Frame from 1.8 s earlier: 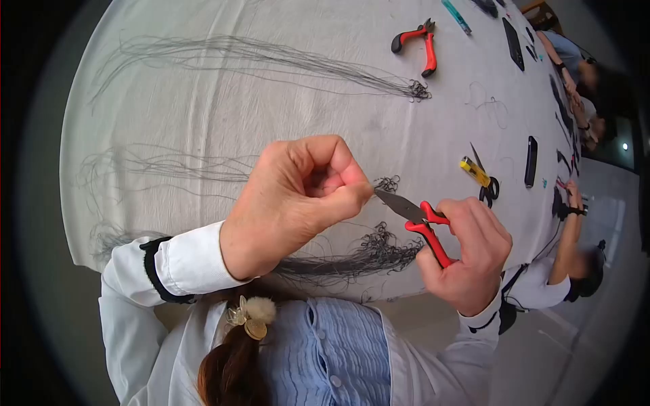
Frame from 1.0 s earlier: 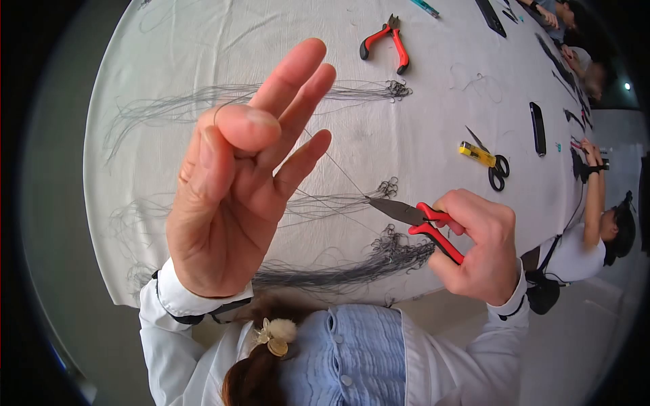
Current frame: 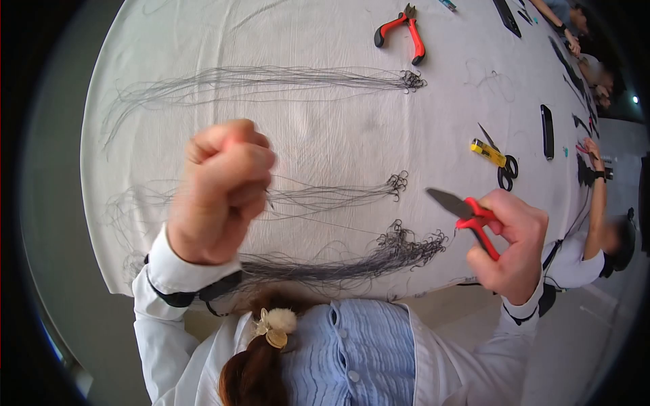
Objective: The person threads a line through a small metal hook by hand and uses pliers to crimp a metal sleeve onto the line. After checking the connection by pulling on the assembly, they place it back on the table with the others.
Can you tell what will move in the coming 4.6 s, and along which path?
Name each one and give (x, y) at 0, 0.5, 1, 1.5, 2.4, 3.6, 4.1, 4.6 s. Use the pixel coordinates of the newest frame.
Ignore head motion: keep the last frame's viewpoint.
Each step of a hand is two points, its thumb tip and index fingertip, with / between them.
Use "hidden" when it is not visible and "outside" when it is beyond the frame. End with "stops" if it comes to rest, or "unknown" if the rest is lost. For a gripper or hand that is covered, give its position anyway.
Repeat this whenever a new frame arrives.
red-handled flat-nose pliers: (471, 214) (467, 168) (465, 77) stops
small metal hook with thin line: (270, 201) (316, 176) (320, 197) (322, 201) (446, 296) (397, 194) hidden hidden
left hand: (274, 154)/(219, 178) (290, 201)/(247, 194) (277, 242)/(250, 218) (294, 245)/(249, 225) (351, 284)/(361, 225) (108, 192)/(110, 200) (86, 200)/(86, 190) (333, 294)/(342, 274)
right hand: (464, 251)/(468, 229) (474, 208)/(478, 177) (461, 91)/(481, 91) (432, 108)/(427, 99) (469, 273)/(473, 277) (403, 189)/(411, 186) (409, 226)/(411, 222) (428, 232)/(427, 230)

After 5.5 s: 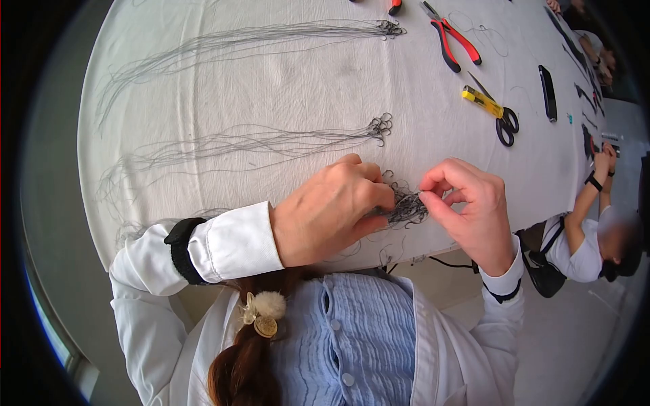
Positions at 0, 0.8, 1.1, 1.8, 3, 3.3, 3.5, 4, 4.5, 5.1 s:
small metal hook with thin line: (418, 194) (462, 209) (469, 236) (531, 173) (334, 110) (321, 89) (318, 87) (315, 88) (339, 66) (314, 66)
left hand: (373, 223)/(383, 207) (367, 227)/(375, 218) (358, 249)/(366, 232) outside/(232, 394) (321, 136)/(319, 124) (302, 107)/(304, 104) (290, 91)/(296, 95) (286, 93)/(300, 94) (255, 46)/(244, 110) (209, 17)/(210, 71)
right hand: (428, 193)/(434, 187) (477, 211)/(477, 206) (482, 234)/(486, 233) (516, 166)/(524, 159) (366, 108)/(356, 88) (347, 90)/(338, 47) (344, 90)/(337, 43) (343, 91)/(338, 29) (376, 92)/(377, 26) (356, 106)/(375, 40)

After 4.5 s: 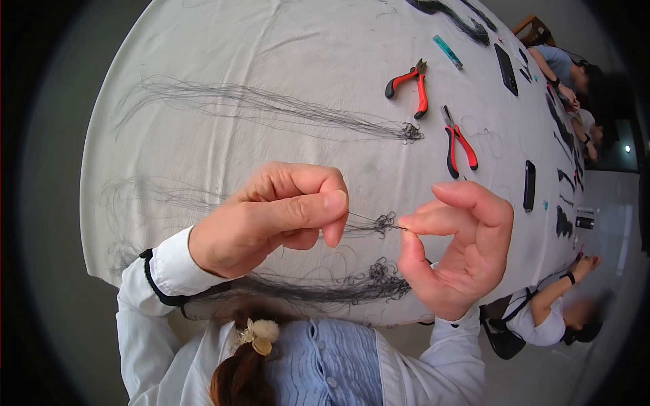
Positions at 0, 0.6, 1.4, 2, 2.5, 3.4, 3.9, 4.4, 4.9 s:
small metal hook with thin line: (399, 227) (388, 232) (383, 229) (373, 233) (365, 233) (362, 235) (369, 229) (363, 235) (361, 234)
left hand: (349, 196)/(327, 240) (332, 170)/(314, 210) (354, 219)/(359, 187) (348, 242)/(346, 231) (344, 244)/(344, 237) (336, 241)/(340, 229) (352, 244)/(353, 231) (347, 242)/(348, 235) (340, 245)/(335, 231)
right hand: (408, 231)/(431, 204) (391, 237)/(426, 212) (393, 235)/(438, 197) (373, 232)/(421, 210) (365, 232)/(385, 250) (366, 241)/(404, 200) (372, 226)/(398, 249) (365, 237)/(380, 266) (365, 237)/(400, 230)

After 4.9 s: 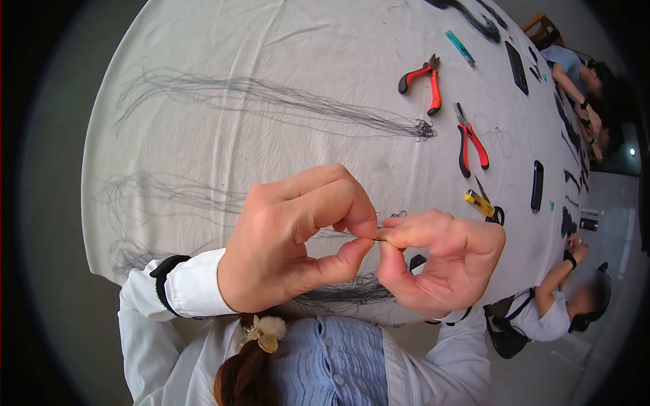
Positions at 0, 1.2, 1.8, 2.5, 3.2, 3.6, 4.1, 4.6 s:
small metal hook with thin line: (379, 240) (387, 240) (380, 242) (405, 228) (385, 238) (377, 233) (374, 236) (382, 234)
left hand: (355, 250)/(352, 237) (368, 256)/(360, 239) (355, 243)/(355, 238) (305, 141)/(301, 162) (365, 249)/(357, 235) (362, 236)/(361, 235) (341, 227)/(356, 223) (357, 239)/(360, 219)
right hand: (381, 242)/(421, 237) (393, 239)/(419, 238) (389, 246)/(431, 210) (400, 234)/(447, 207) (387, 241)/(397, 245) (386, 227)/(396, 224) (381, 235)/(383, 241) (392, 234)/(392, 237)

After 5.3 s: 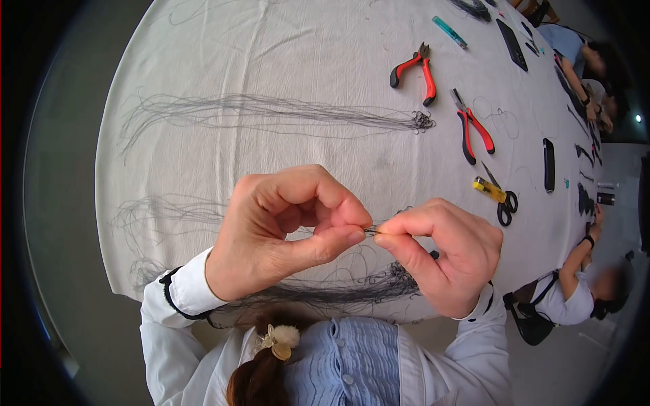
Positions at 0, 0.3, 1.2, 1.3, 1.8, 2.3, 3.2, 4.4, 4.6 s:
left hand: (354, 239)/(351, 230) (355, 233)/(358, 226) (350, 224)/(362, 235) (353, 228)/(359, 233) (346, 234)/(353, 236) (355, 252)/(348, 229) (354, 239)/(338, 237) (329, 205)/(308, 244) (345, 199)/(350, 213)
right hand: (378, 232)/(396, 230) (375, 232)/(395, 229) (386, 225)/(396, 223) (386, 225)/(395, 223) (375, 230)/(385, 228) (385, 228)/(393, 230) (390, 232)/(397, 229) (393, 245)/(393, 236) (399, 241)/(404, 235)

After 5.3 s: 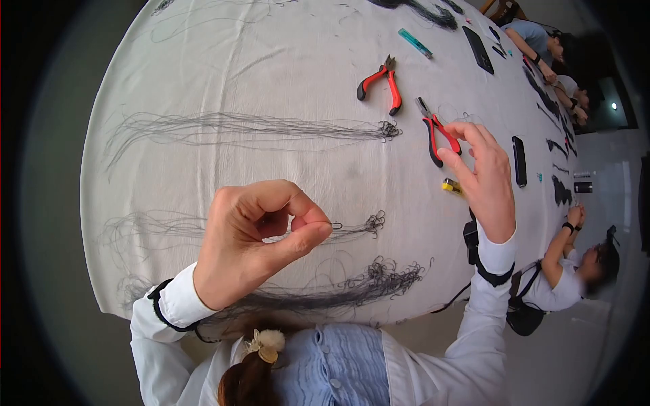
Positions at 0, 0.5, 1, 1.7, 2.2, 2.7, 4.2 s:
red-handled flat-nose pliers: (433, 122) (433, 130) (411, 234) (396, 234) (393, 239) (390, 243) (394, 244)
small metal hook with thin line: (336, 225) (335, 221) (339, 226) (336, 232) (334, 236) (330, 238) (332, 225)
left hand: (324, 232)/(308, 235) (322, 223)/(316, 224) (316, 228)/(313, 227) (314, 238)/(311, 236) (311, 245)/(308, 242) (309, 251)/(303, 249) (322, 230)/(309, 238)
right hand: (441, 150)/(456, 130) (443, 149)/(454, 134) (430, 238)/(439, 198) (427, 238)/(427, 207) (421, 235)/(425, 212) (423, 236)/(421, 217) (438, 229)/(430, 238)

